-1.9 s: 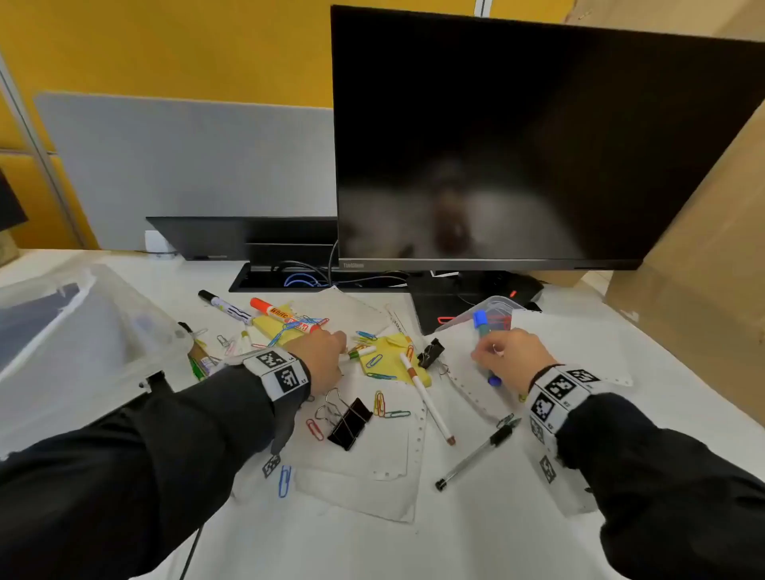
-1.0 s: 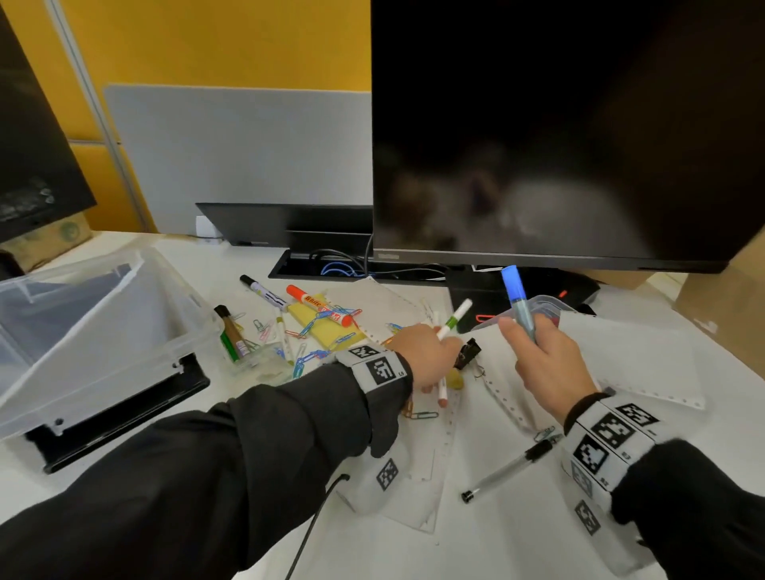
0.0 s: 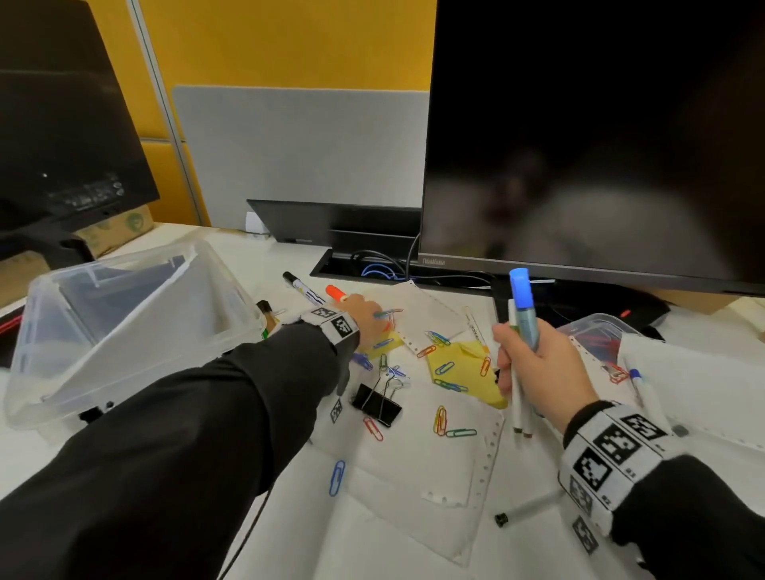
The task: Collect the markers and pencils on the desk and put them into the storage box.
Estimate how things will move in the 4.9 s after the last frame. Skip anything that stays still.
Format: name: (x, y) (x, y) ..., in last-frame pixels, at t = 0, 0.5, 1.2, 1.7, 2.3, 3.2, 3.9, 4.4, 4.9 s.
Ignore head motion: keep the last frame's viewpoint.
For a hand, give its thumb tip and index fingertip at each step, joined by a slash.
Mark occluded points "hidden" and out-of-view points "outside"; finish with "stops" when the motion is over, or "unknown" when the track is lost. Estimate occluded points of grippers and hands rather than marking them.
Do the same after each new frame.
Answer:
blue-capped marker: (526, 317) (507, 311) (516, 312) (501, 316) (500, 313) (504, 322) (502, 317) stops
white marker with green band: (516, 371) (501, 335) hidden hidden hidden hidden (492, 361) (489, 338) (494, 337)
red-capped marker: (349, 301) (352, 296) (488, 349) (474, 347) (471, 334) hidden hidden (483, 299) (486, 296)
gold marker with black cap: (268, 315) (268, 315) (268, 315) (257, 313) (421, 311) (473, 340) (475, 343) (469, 361) (478, 370)
black-capped white marker: (305, 291) (305, 291) (305, 291) (305, 291) (305, 291) (296, 281) (390, 284) (457, 344) (466, 347)
left hand: (389, 321)/(377, 310) (350, 308)/(336, 291) (341, 323)/(324, 307) (301, 336)/(293, 320) (426, 321)/(420, 322) (332, 313)/(322, 305) (388, 307)/(384, 312) (354, 285)/(352, 270) (272, 358)/(264, 337)
right hand: (496, 321)/(502, 343) (469, 312)/(494, 339) (467, 328)/(486, 342) (467, 315)/(465, 317) (456, 308)/(460, 307) (471, 321)/(475, 315) (454, 314)/(469, 315) (450, 329)/(464, 339) (456, 331)/(475, 343)

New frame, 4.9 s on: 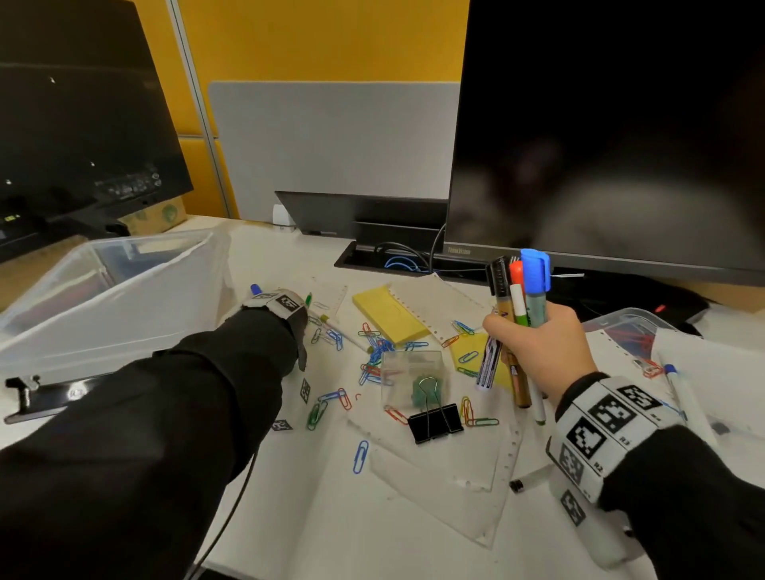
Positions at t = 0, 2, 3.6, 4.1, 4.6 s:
white marker with teal band: (277, 342) (277, 342) (277, 342) (277, 320) (277, 299)
black gel pen: (533, 478) (533, 478) (533, 478) (533, 478) (537, 395)

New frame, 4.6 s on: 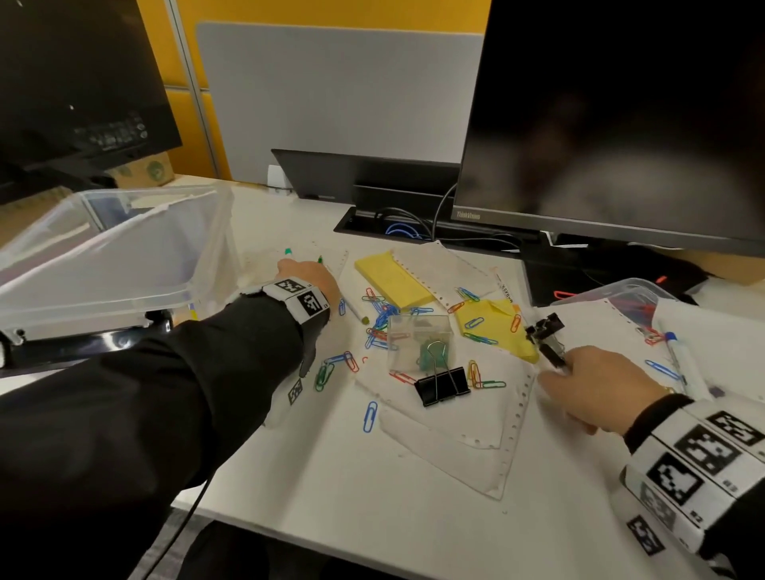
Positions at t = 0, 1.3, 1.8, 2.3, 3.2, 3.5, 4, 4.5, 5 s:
green pencil: (320, 263) (354, 246) (351, 267) (358, 234) (420, 233) (448, 251) (473, 284) (515, 235) (573, 236)
white marker with teal band: (288, 255) hidden hidden hidden (425, 242) (444, 254) (478, 276) (533, 236) (586, 243)
white marker with olive band: (353, 309) (353, 309) hidden hidden (409, 262) (424, 260) (455, 256) (494, 251) (548, 224)
black gel pen: (552, 356) (651, 338) (654, 314) (545, 266) (514, 285) (526, 273) (520, 262) (537, 271) (555, 265)
white marker with blue band: (686, 364) hidden (679, 297) (541, 253) (508, 292) (522, 266) (507, 239) (533, 207) (607, 197)
left hand: (328, 289)/(320, 282) (346, 275)/(335, 282) (350, 296)/(336, 297) (353, 274)/(344, 258) (412, 263)/(393, 285) (431, 264)/(423, 270) (461, 301)/(440, 299) (507, 314)/(503, 309) (511, 343)/(521, 337)
right hand: (535, 375)/(558, 388) (657, 365)/(672, 369) (660, 335)/(668, 359) (539, 286)/(537, 295) (521, 314)/(534, 312) (529, 293)/(537, 300) (492, 280)/(489, 268) (459, 252)/(476, 273) (498, 229)/(514, 249)

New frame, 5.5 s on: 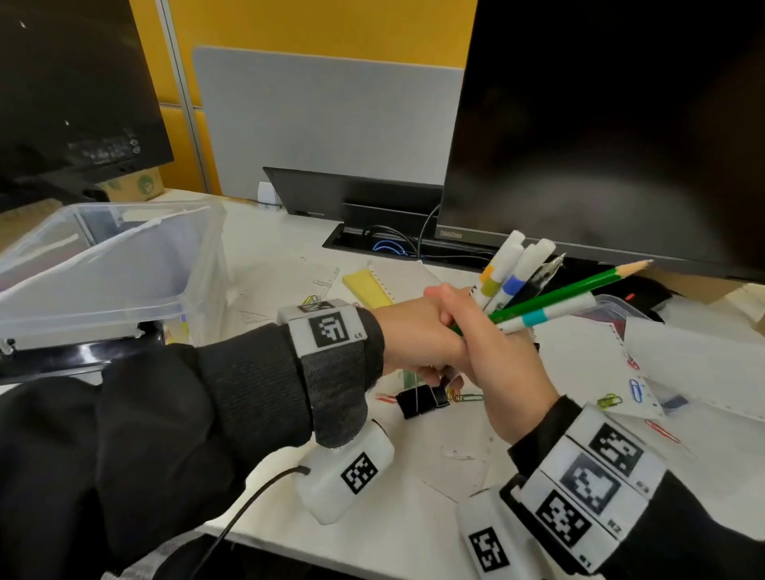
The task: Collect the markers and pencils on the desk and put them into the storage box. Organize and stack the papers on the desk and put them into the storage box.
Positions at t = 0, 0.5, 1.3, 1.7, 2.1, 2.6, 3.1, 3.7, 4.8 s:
small clear plastic box: (403, 360) (403, 360) (403, 360) (403, 360) (403, 360) (443, 348) (449, 346) (376, 368) (376, 368)
large black binder clip: (423, 399) (423, 399) (423, 399) (423, 399) (423, 399) (423, 399) (425, 410) (412, 419) (412, 419)
stack of perforated white papers: (440, 445) (440, 445) (440, 445) (440, 445) (440, 445) (435, 433) (444, 393) (466, 310) (500, 300)

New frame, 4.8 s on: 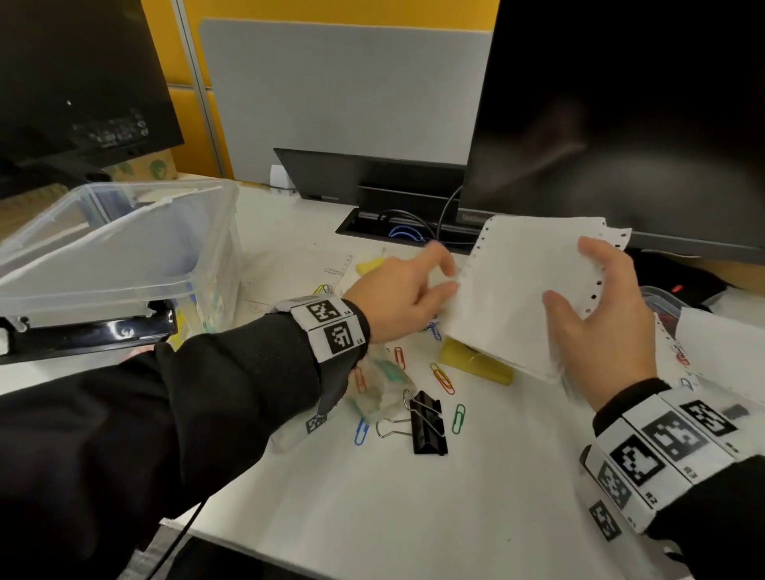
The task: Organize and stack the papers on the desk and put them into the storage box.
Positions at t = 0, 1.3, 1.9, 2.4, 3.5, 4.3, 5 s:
stack of perforated white papers: (532, 293) (504, 268) (518, 296) (514, 297) (511, 299) (513, 305) (512, 293)
perforated white sheet: (296, 273) (296, 273) (296, 273) (335, 279) (338, 240) (338, 272) (362, 259)
left hand: (453, 281)/(451, 270) (448, 201)/(460, 192) (296, 305)/(289, 293) (350, 317)/(306, 293) (314, 230)/(306, 216) (340, 269)/(301, 251) (364, 228)/(350, 204)
right hand: (552, 283)/(578, 231) (564, 249)/(533, 246) (552, 283)/(600, 206) (560, 283)/(550, 236) (558, 295)/(547, 243) (557, 292)/(540, 248) (563, 284)/(551, 238)

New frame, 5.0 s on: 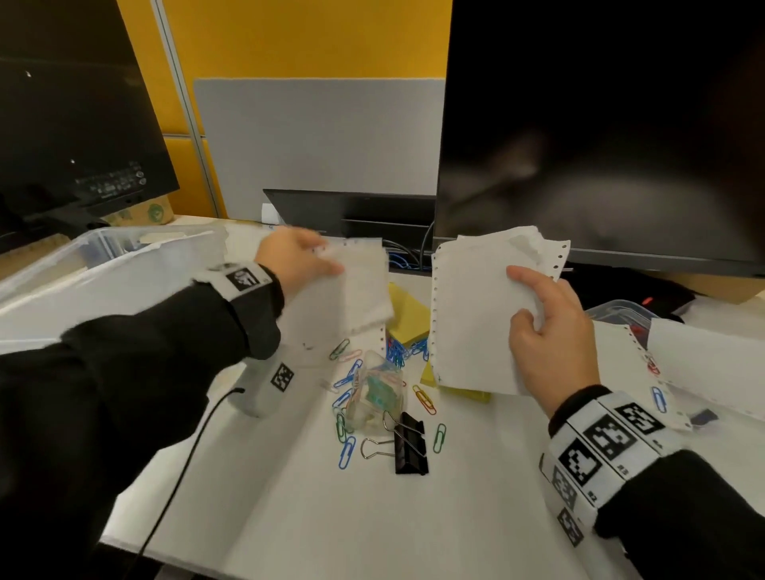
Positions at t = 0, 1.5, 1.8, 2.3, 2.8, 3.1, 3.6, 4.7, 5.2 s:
stack of perforated white papers: (493, 313) (465, 304) (438, 286) (494, 247) (480, 281) (454, 262) (464, 268) (490, 314) (531, 337)
perforated white sheet: (628, 365) (628, 365) (596, 354) (507, 325) hidden hidden hidden hidden hidden
perforated white sheet: (711, 365) (711, 365) (711, 365) (711, 365) (711, 365) (750, 375) (673, 362) (609, 318) hidden
left hand: (343, 261)/(331, 239) (448, 279)/(417, 248) (427, 260)/(385, 192) (469, 294)/(479, 255) (481, 257)/(463, 266) (460, 225)/(434, 235) (471, 234)/(462, 229) (459, 273)/(458, 238) (504, 319)/(444, 230)
right hand: (526, 304)/(513, 262) (555, 318)/(565, 290) (533, 401)/(576, 351) (533, 317)/(522, 318) (567, 333)/(588, 265) (650, 394)/(703, 353) (631, 396)/(634, 390) (618, 297)/(618, 310) (580, 307)/(593, 277)

